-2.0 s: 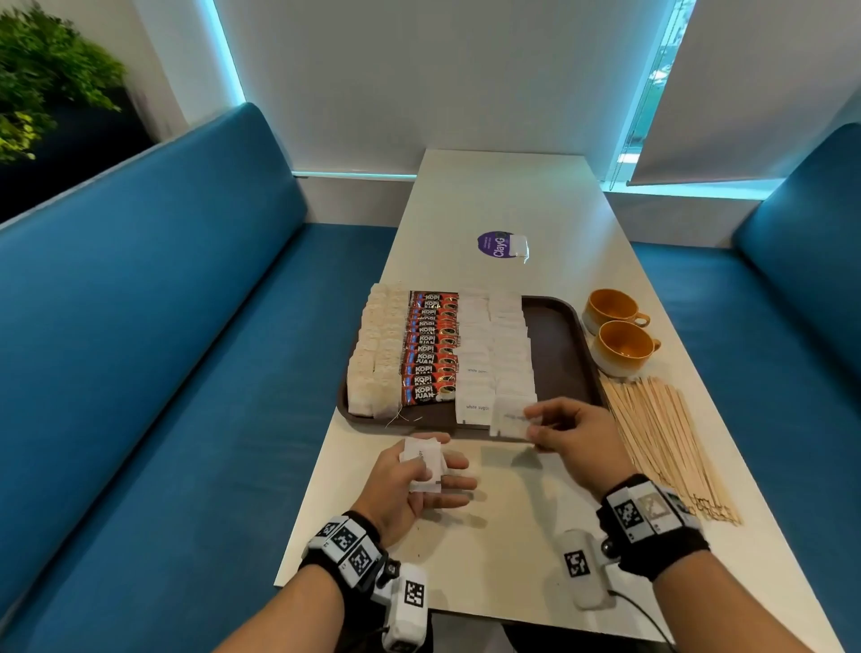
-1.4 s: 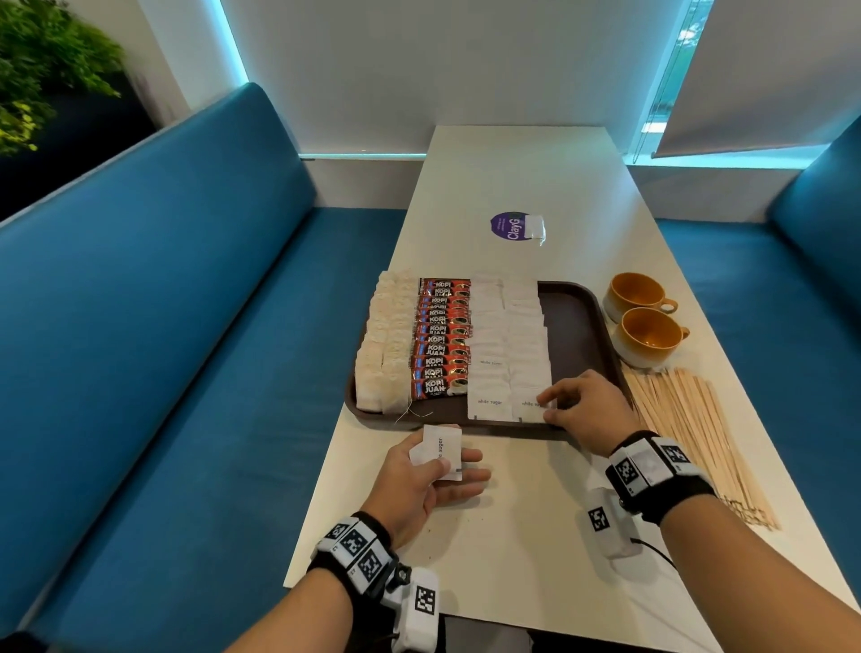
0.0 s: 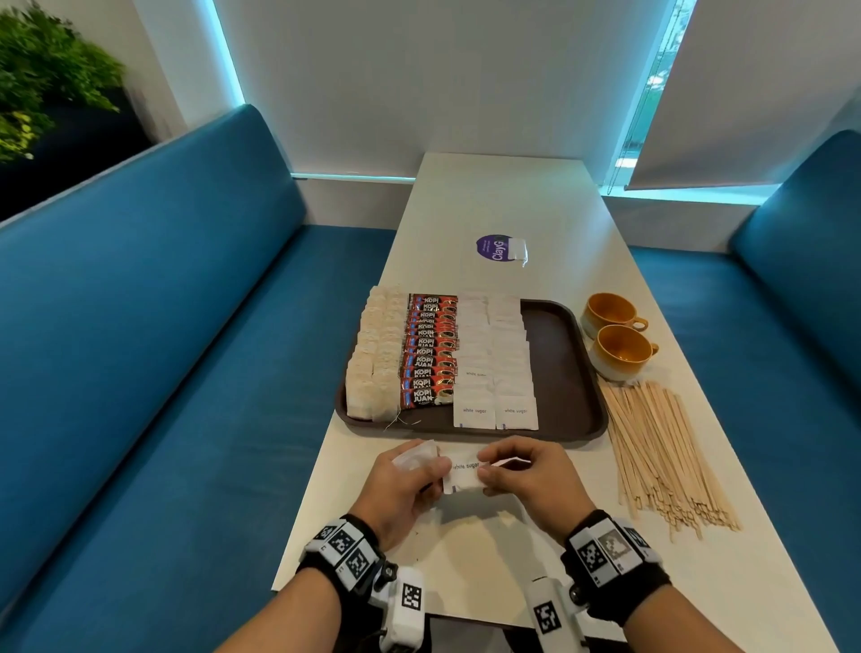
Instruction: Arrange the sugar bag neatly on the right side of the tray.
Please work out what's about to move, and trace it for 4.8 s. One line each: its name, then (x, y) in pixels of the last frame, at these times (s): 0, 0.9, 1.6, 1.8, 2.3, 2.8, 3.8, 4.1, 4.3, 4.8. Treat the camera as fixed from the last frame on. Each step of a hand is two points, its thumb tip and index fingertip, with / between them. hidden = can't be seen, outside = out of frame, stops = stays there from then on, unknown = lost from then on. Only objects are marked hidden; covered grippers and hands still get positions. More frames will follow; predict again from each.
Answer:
white sugar packet: (464, 471) (513, 412) (509, 412) (509, 413) (517, 411) stops
white sugar packet: (417, 456) (419, 458) (421, 457) (422, 459) (460, 464) (473, 444) (490, 475) (475, 460) (461, 453) (473, 445)
left hand: (456, 462)/(442, 456) (431, 480)/(434, 443) (430, 481)/(433, 442) (425, 482)/(431, 448) (467, 486)/(453, 460) (447, 449)/(455, 441) (484, 470)/(468, 438) (480, 476)/(480, 460) (476, 465)/(470, 445) (475, 458)/(474, 445)
right hand: (481, 474)/(483, 462) (532, 420)/(526, 404) (512, 420)/(513, 414) (517, 408)/(518, 405) (475, 476)/(478, 455) (499, 453)/(499, 444) (512, 463)/(516, 435) (505, 450)/(508, 428) (499, 466)/(511, 444) (496, 460)/(497, 446)

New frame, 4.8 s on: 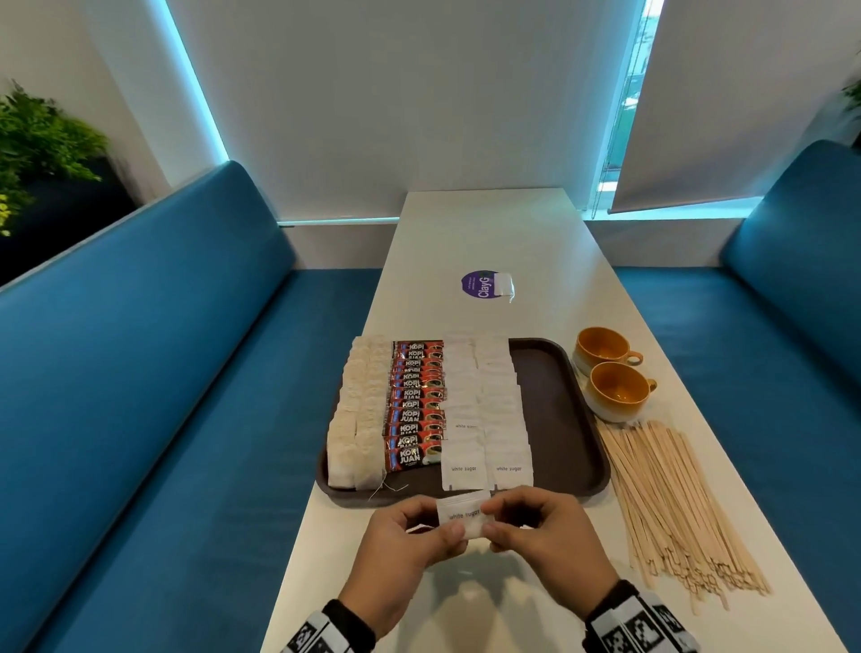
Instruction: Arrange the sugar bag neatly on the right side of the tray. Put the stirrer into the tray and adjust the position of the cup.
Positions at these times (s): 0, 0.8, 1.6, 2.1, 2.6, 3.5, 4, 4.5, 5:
white sugar packet: (464, 513) (464, 473) (460, 467) stops
bundle of wooden stirrers: (677, 505) (677, 505) (677, 505) (674, 494) (684, 509) (613, 588) (580, 578) (574, 580) (567, 575)
left hand: (464, 533)/(463, 517) (453, 480)/(440, 468) (531, 497)/(531, 494) (628, 573)/(646, 546) (599, 563)/(625, 554) (581, 571)/(585, 554) (537, 587)/(546, 555) (544, 590)/(547, 559) (539, 583)/(547, 562)
right hand: (488, 534)/(487, 518) (481, 475)/(478, 473) (656, 458)/(688, 443) (630, 490)/(694, 496) (666, 525)/(693, 515) (619, 618)/(609, 562) (603, 621)/(595, 581) (595, 616)/(588, 583) (586, 604)/(586, 577)

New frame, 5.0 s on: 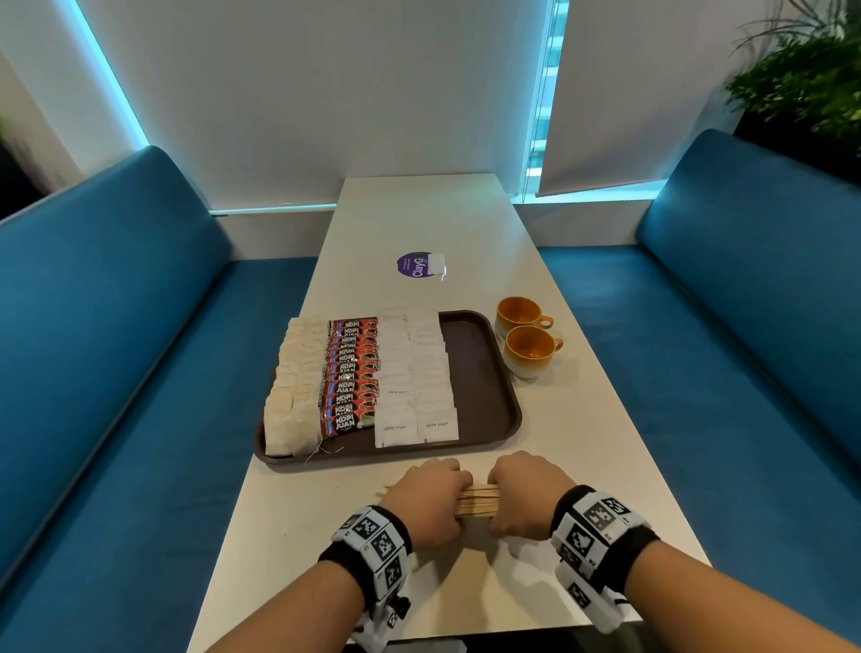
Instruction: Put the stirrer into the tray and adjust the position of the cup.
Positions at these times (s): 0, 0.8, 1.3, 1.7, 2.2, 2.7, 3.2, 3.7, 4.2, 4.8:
bundle of wooden stirrers: (478, 501) (423, 438) (422, 464) (425, 462) (424, 437) (411, 373) (437, 351) (468, 350) (458, 360) (459, 364)
left hand: (458, 514)/(466, 496) (462, 465)/(454, 459) (461, 469)/(456, 433) (460, 496)/(454, 470) (465, 484)/(447, 480) (444, 419)/(444, 412) (451, 426)/(436, 405) (367, 445)/(377, 438) (362, 458)/(372, 450) (365, 458)/(372, 451)
right hand: (495, 524)/(497, 504) (400, 378)/(386, 371) (386, 409)/(395, 424) (371, 417)/(397, 432) (388, 357)/(402, 397) (381, 400)/(396, 367) (420, 354)/(421, 346) (458, 349)/(465, 359) (450, 362)/(466, 366) (461, 382)/(469, 357)

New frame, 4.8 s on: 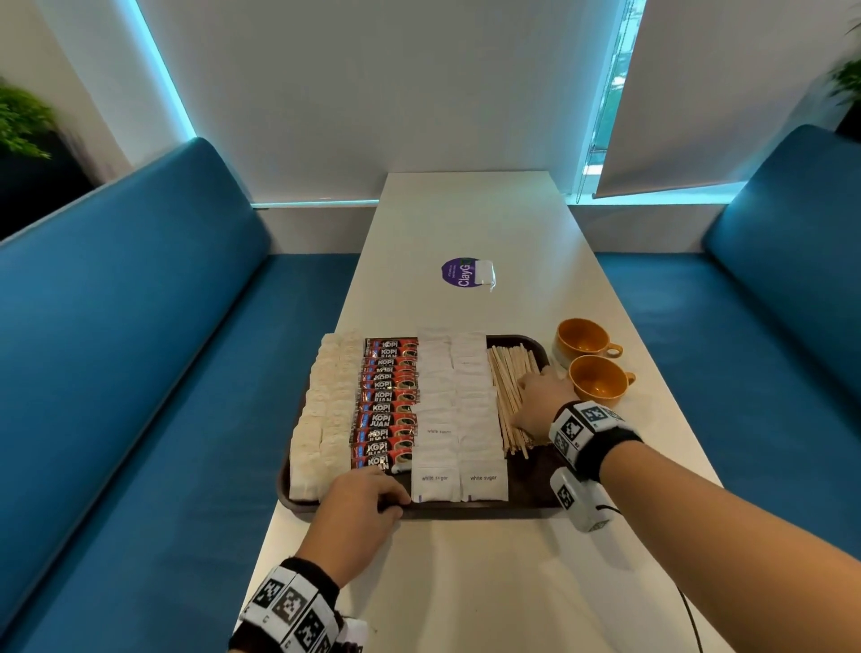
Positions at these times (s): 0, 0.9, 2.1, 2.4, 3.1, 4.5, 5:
bundle of wooden stirrers: (514, 397) (524, 390) (515, 390) (522, 388) (526, 385) stops
left hand: (406, 504)/(414, 497) (528, 451)/(518, 442) (535, 477)/(523, 449) (533, 474)/(523, 461) (531, 455)/(523, 442) (532, 462)/(523, 448) (507, 446)/(510, 429)
right hand: (514, 417)/(523, 387) (543, 446)/(538, 446) (522, 397)/(492, 371) (538, 418)/(536, 425) (532, 436)/(535, 452) (538, 444)/(533, 452) (551, 447)/(542, 441)

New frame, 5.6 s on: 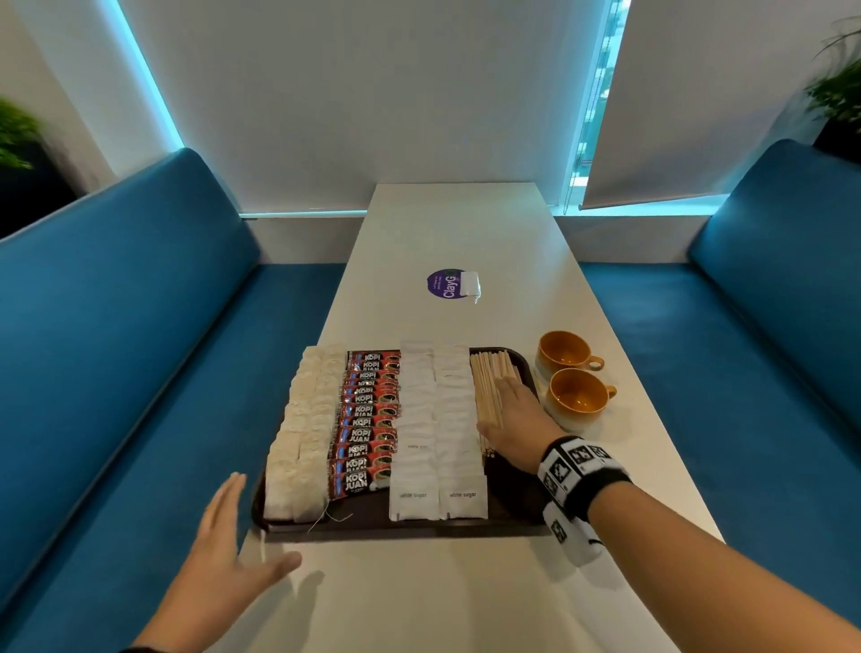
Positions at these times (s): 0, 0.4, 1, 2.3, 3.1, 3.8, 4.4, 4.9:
bundle of wooden stirrers: (495, 397) (496, 400) (504, 403) (501, 403) (503, 403) (500, 392) (487, 341) (488, 330)
brown tray with sachets: (409, 436) (409, 436) (409, 436) (409, 436) (409, 436) (408, 425) (409, 365) (410, 356)
left hand: (301, 564)/(244, 477) (298, 551)/(251, 480) (286, 533)/(246, 476) (284, 530)/(245, 472) (286, 527)/(245, 471) (289, 516)/(269, 474) (307, 433)/(291, 407) (313, 399)/(281, 369)
right hand: (478, 420)/(501, 374) (485, 412)/(508, 375) (533, 464)/(532, 468) (491, 459)/(486, 465) (526, 458)/(523, 463) (530, 511)/(543, 449) (507, 427)/(532, 391) (514, 424)/(521, 388)

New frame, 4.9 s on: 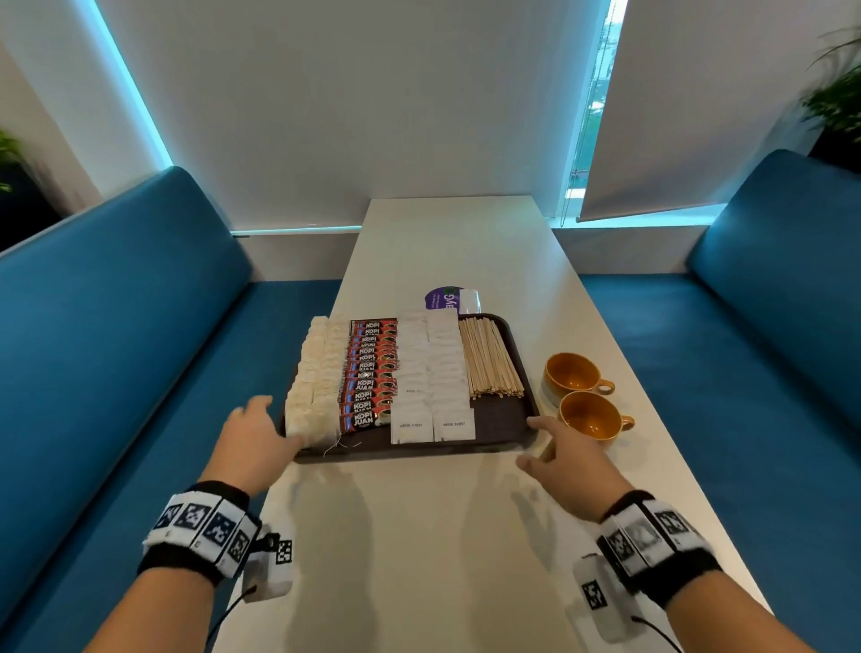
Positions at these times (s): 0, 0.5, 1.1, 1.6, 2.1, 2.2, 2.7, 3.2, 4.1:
orange cup: (572, 378) (572, 378) (574, 368) (548, 338) (544, 325) (544, 325) (538, 321) (535, 318) (537, 313)
orange cup: (591, 420) (591, 420) (585, 415) (571, 388) (555, 366) (554, 363) stops
left hand: (305, 435)/(271, 402) (546, 387)/(556, 387) (557, 388)/(573, 384) (543, 393)/(551, 345) (537, 391)/(535, 338) (538, 390)/(535, 339) (536, 431)/(541, 418) (518, 433)/(525, 428) (517, 431)/(526, 432)
right hand: (522, 458)/(528, 417) (594, 451)/(623, 397) (583, 433)/(602, 390) (568, 403)/(591, 364) (552, 378)/(572, 342) (551, 374)/(571, 339) (539, 323)/(537, 316) (530, 317)/(541, 318) (549, 384)/(556, 332)

